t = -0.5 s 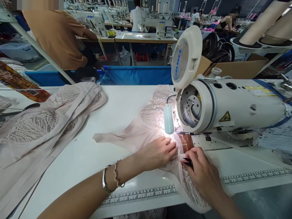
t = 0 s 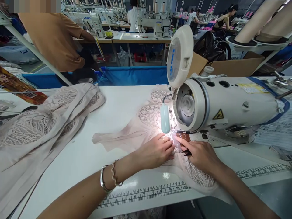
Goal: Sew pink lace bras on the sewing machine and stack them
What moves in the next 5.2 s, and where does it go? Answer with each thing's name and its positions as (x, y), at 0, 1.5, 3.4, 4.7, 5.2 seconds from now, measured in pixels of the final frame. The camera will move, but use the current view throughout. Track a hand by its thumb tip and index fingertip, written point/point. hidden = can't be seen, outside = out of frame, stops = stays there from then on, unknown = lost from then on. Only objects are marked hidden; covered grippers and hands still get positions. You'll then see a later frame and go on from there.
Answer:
pink lace bra: (160, 95) (160, 95) (125, 103) hidden hidden
black thread snips: (187, 153) (191, 144) (175, 176) hidden hidden
left hand: (175, 155)/(172, 151) (178, 159)/(170, 142) (107, 85)/(121, 86) unknown
right hand: (192, 151)/(175, 137) (185, 141)/(182, 136) (165, 168)/(163, 180) unknown

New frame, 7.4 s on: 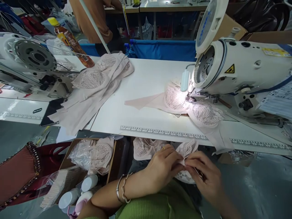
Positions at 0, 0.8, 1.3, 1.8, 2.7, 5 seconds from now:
pink lace bra: (186, 161) (175, 153) (176, 160) (179, 160) (181, 162) (159, 153)
black thread snips: (200, 174) (212, 164) (208, 167) (199, 165) (197, 163) hidden
left hand: (186, 166)/(185, 162) (160, 145)/(159, 145) (170, 165)/(169, 151) (180, 159)/(173, 165) (185, 160)/(181, 162) (157, 145)/(157, 149)
right hand: (188, 161)/(185, 166) (198, 154)/(200, 158) (192, 161)/(194, 168) (186, 162)/(190, 165) (186, 156)/(187, 157) (187, 155)/(182, 152)

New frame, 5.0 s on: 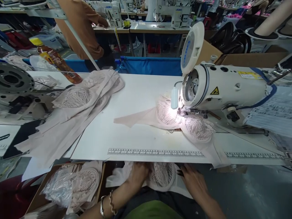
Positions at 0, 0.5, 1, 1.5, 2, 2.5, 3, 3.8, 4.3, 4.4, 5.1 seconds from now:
pink lace bra: (182, 123) (180, 120) (179, 120) (179, 120) (179, 121) (181, 123) (174, 123) (171, 124) (166, 117) (167, 117) (167, 110)
pink lace bra: (154, 175) (154, 166) stops
left hand: (151, 166)/(153, 170) (175, 124)/(175, 125) (172, 121)/(175, 122) (169, 117)/(173, 119) (170, 117)/(173, 120) (178, 128)/(178, 118) (169, 114)/(170, 120) (176, 121)/(177, 123) (171, 117)/(171, 124) (171, 117)/(174, 122) (175, 120)/(173, 120)
right hand: (186, 174)/(179, 170) (191, 116)/(195, 116) (193, 122)/(181, 119) (195, 124)/(180, 117) (188, 123)/(185, 123) (192, 125)/(180, 118) (190, 122)/(179, 117) (194, 125)/(178, 121) (187, 124)/(177, 120) (187, 123)/(178, 121) (191, 123)/(179, 120)

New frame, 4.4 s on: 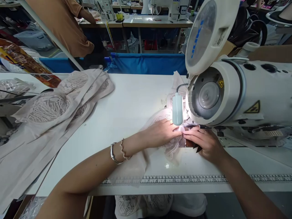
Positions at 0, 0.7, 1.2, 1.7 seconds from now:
pink lace bra: (168, 131) (167, 122) (164, 119) (163, 119)
left hand: (173, 130)/(177, 135) (177, 133)/(175, 132) (177, 134)/(174, 134) (176, 140)/(185, 136)
right hand: (193, 137)/(182, 135) (198, 136)/(183, 133) (199, 136)/(184, 135) (201, 136)/(185, 131)

